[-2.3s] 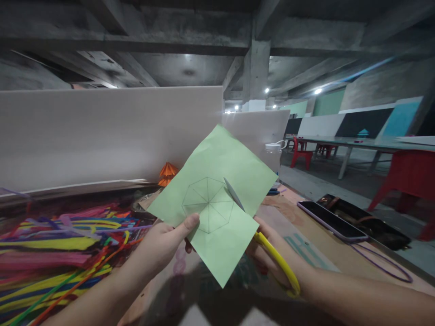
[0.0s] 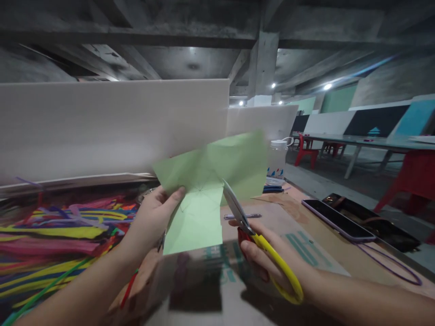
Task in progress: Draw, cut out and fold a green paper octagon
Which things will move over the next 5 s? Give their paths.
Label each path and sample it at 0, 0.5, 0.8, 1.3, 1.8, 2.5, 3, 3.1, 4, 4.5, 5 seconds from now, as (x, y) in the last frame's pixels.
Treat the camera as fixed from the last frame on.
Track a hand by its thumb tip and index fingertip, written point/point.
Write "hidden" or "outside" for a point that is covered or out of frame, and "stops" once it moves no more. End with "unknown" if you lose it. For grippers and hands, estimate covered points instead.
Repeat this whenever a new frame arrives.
right hand: (241, 242)/(231, 229) (250, 249)/(234, 236) unknown

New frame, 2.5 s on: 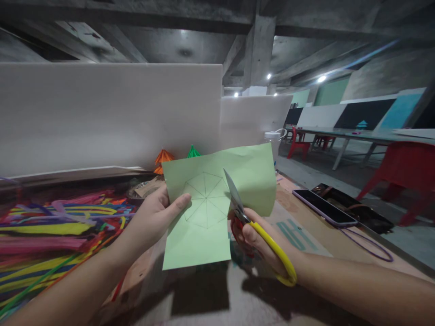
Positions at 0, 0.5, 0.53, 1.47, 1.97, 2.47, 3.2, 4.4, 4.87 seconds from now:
light green paper with drawn octagon: (211, 197) (210, 197) (210, 197) (210, 197) (210, 197) (210, 197) (207, 197) (199, 207) (200, 209)
yellow and red handled scissors: (246, 221) (246, 221) (246, 221) (246, 220) (246, 220) (246, 219) (245, 219) (242, 230) (242, 230)
right hand: (242, 228)/(233, 226) (241, 227)/(234, 226) (241, 227)/(234, 226) (242, 227)/(235, 225) (240, 226)/(235, 226) (240, 226)/(235, 226) (238, 228)/(228, 219) (239, 241)/(222, 229) (238, 241)/(222, 224)

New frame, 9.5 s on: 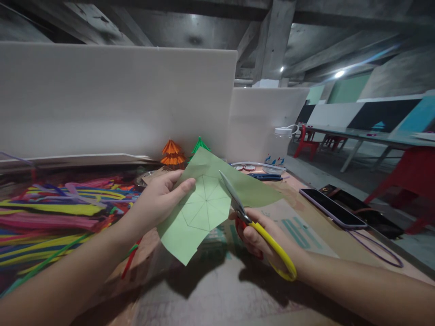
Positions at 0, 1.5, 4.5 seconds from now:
light green paper with drawn octagon: (207, 199) (206, 199) (213, 183)
yellow and red handled scissors: (249, 221) (248, 221) (252, 213)
left hand: (199, 180)/(199, 183) (199, 182)/(198, 184) (190, 185)/(179, 195)
right hand: (243, 229)/(230, 220) (240, 228)/(232, 219) (248, 219)/(235, 211)

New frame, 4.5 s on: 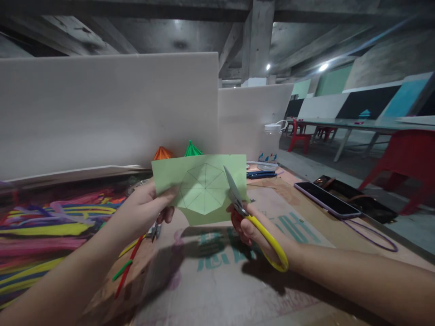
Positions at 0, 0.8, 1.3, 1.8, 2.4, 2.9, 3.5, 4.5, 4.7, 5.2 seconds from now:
left hand: (179, 192)/(169, 204) (184, 192)/(172, 204) (184, 193)/(172, 205) (184, 194)/(172, 207) stops

